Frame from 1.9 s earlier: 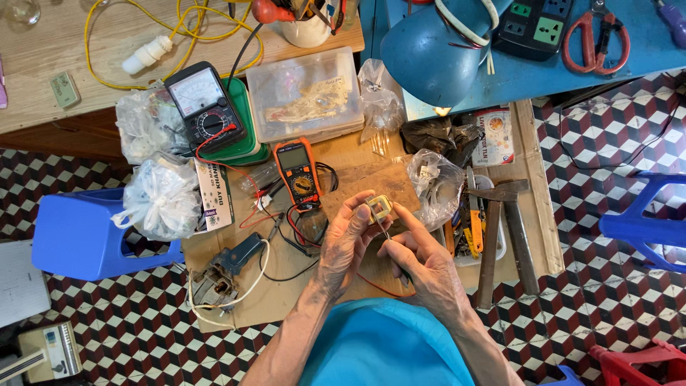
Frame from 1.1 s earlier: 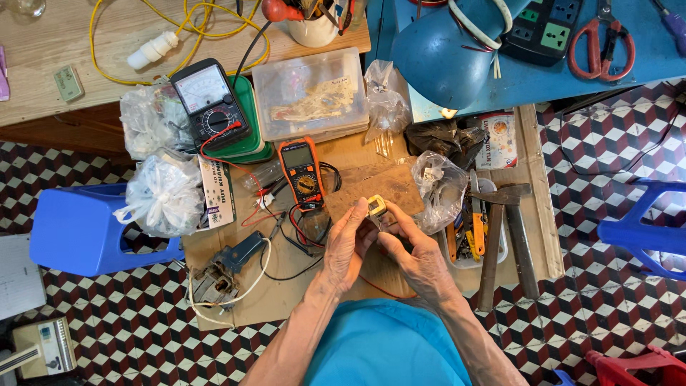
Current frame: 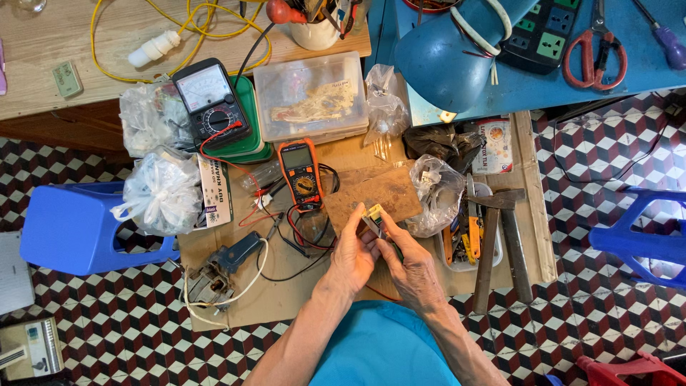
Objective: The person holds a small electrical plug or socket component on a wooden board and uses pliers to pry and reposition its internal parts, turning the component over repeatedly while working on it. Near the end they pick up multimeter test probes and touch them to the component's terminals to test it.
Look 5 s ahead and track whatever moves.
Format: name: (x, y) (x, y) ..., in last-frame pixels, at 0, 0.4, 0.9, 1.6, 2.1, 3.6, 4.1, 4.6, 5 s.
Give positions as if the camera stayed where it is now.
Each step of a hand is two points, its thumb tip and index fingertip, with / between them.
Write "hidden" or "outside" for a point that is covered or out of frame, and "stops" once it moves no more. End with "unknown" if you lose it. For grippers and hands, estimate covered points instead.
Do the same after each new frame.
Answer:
small yellow transformer bobbin: (374, 216) (383, 211) (383, 214) (386, 210) (385, 209) (385, 208) (382, 209) (386, 207) (391, 208)
green-handled metal hand tool: (393, 247) (406, 265) (408, 266) (414, 265) (410, 255) (451, 261) (453, 250) (412, 262) (408, 267)
left hand: (358, 207)/(371, 211) (368, 207)/(377, 203) (366, 206)/(385, 215) (370, 204)/(387, 208) (368, 201)/(386, 202) (366, 202)/(384, 198) (359, 200)/(388, 188) (369, 206)/(378, 187) (375, 207)/(383, 190)
right hand: (381, 248)/(386, 213) (395, 236)/(386, 218) (397, 238)/(388, 215) (405, 234)/(395, 214) (405, 243)/(396, 219) (453, 235)/(449, 212) (453, 218)/(457, 200) (408, 241)/(399, 215) (405, 239)/(396, 213)

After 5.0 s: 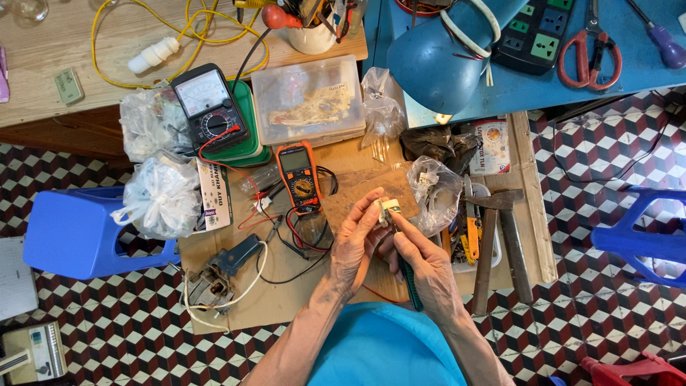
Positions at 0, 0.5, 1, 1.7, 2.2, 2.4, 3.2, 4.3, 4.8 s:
small yellow transformer bobbin: (388, 209) (389, 209) (390, 210) (396, 211) (382, 203) (373, 204) (383, 204) (378, 212) (379, 211)
green-handled metal hand tool: (406, 268) (409, 269) (410, 269) (410, 262) (438, 261) (452, 249) (419, 258) (392, 248) (391, 243)
left hand: (372, 209)/(380, 192) (375, 210)/(381, 196) (376, 210)/(383, 198) (384, 212)/(390, 200) (364, 206)/(372, 197) (356, 205)/(365, 195) (364, 205)/(381, 193) stops
right hand: (402, 241)/(393, 215) (403, 239)/(393, 215) (405, 241)/(394, 216) (405, 241)/(400, 218) (446, 232)/(435, 212) (457, 219)/(450, 202) (417, 243)/(407, 218) (393, 250)/(387, 228) (391, 249)/(394, 224)

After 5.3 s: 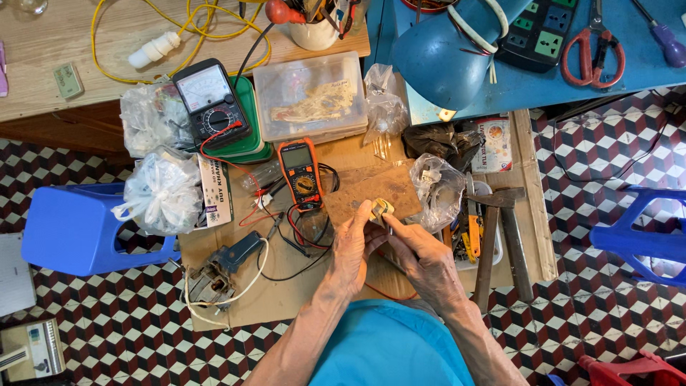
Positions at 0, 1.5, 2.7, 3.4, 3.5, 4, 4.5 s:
small yellow transformer bobbin: (381, 210) (386, 214) (391, 212) (388, 217) (389, 220) (391, 214) (402, 210)
green-handled metal hand tool: (392, 247) (406, 250) (423, 257) (429, 251) (433, 253) (443, 258) (444, 256)
left hand: (364, 205)/(382, 210) (373, 202)/(389, 213) (371, 206)/(390, 207) (372, 218)/(388, 219) (371, 219)/(390, 220) (371, 209)/(394, 216) (381, 202)/(400, 212)
right hand: (393, 243)/(388, 217) (398, 244)/(388, 219) (415, 241)/(403, 217) (415, 238)/(397, 221) (420, 238)/(400, 222) (422, 235)/(401, 215) (429, 237)/(413, 215)

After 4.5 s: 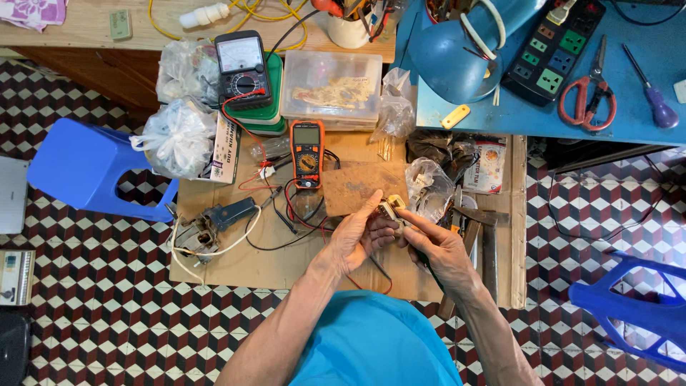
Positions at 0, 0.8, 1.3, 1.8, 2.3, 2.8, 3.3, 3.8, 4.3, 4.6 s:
small yellow transformer bobbin: (391, 206) (371, 205) (371, 206) (379, 211) (389, 206) (391, 208) (394, 208) (400, 211) stops
green-handled metal hand tool: (421, 255) (446, 245) (439, 243) (436, 261) (407, 266) (408, 267) (408, 265) (406, 254) (404, 248) (410, 251)
left hand: (374, 194)/(389, 209) (352, 197)/(373, 207) (353, 190)/(384, 197) (361, 192)/(395, 193) (370, 196)/(393, 195) (375, 195)/(395, 197) (377, 195)/(396, 200) (384, 199)/(402, 206) (384, 204)/(400, 205) (384, 204)/(400, 215)
right hand: (410, 233)/(401, 212) (450, 211)/(442, 196) (445, 208)/(436, 198) (438, 233)/(432, 212) (405, 236)/(396, 212) (406, 235)/(398, 213) (406, 237)/(398, 214) (405, 235)/(404, 214) (400, 242)/(400, 216) (405, 244)/(400, 220)

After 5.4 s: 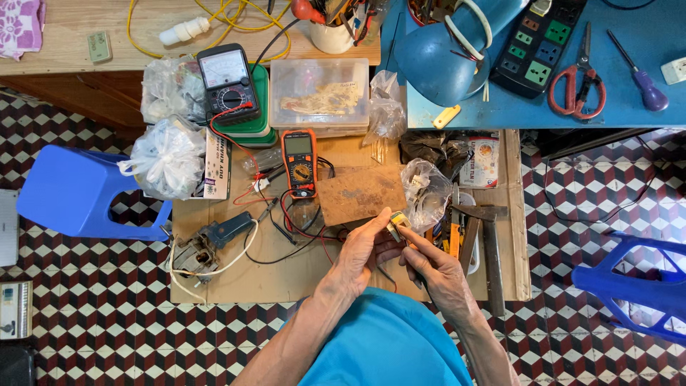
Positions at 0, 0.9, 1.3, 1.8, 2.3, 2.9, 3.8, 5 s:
small yellow transformer bobbin: (397, 224) (382, 213) (386, 214) (385, 216) (383, 217) (383, 218) (382, 215) (377, 209)
green-handled metal hand tool: (418, 268) (446, 242) (417, 261) (418, 253) (414, 258) (415, 256) (407, 257) (399, 251)
left hand: (382, 212)/(398, 222) (363, 205)/(382, 206) (363, 203)/(389, 212) (367, 204)/(387, 216) (368, 203)/(389, 220) (368, 206)/(388, 219) (359, 203)/(386, 204) (358, 207)/(377, 193)
right hand: (411, 254)/(403, 230) (446, 206)/(436, 196) (413, 253)/(403, 225) (404, 253)/(397, 225) (406, 254)/(397, 227) (400, 253)/(392, 229) (401, 252)/(395, 227) (389, 251)/(386, 221)

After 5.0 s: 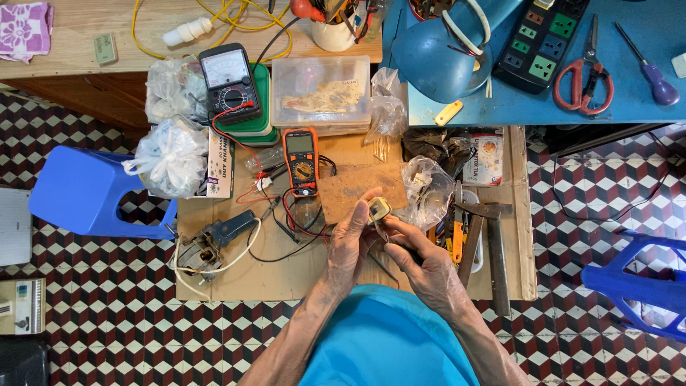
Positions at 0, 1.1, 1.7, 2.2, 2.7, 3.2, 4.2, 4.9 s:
small yellow transformer bobbin: (378, 208) (382, 208) (389, 205) (393, 209) (395, 208) stops
green-handled metal hand tool: (401, 250) (407, 247) (412, 263) (417, 267) (417, 266) (418, 257) (436, 268) (437, 267)
left hand: (359, 206)/(379, 191) (361, 202)/(389, 202) (375, 205)/(395, 204) (377, 203)/(395, 206) (379, 204)/(396, 213) (385, 204)/(390, 196) (379, 206)/(393, 206) (397, 215)/(396, 200)
right hand: (390, 250)/(387, 220) (390, 250)/(391, 222) (403, 237)/(395, 212) (408, 236)/(400, 211) (411, 241)/(403, 216) (412, 240)/(404, 216) (424, 238)/(413, 219) (422, 235)/(410, 217)

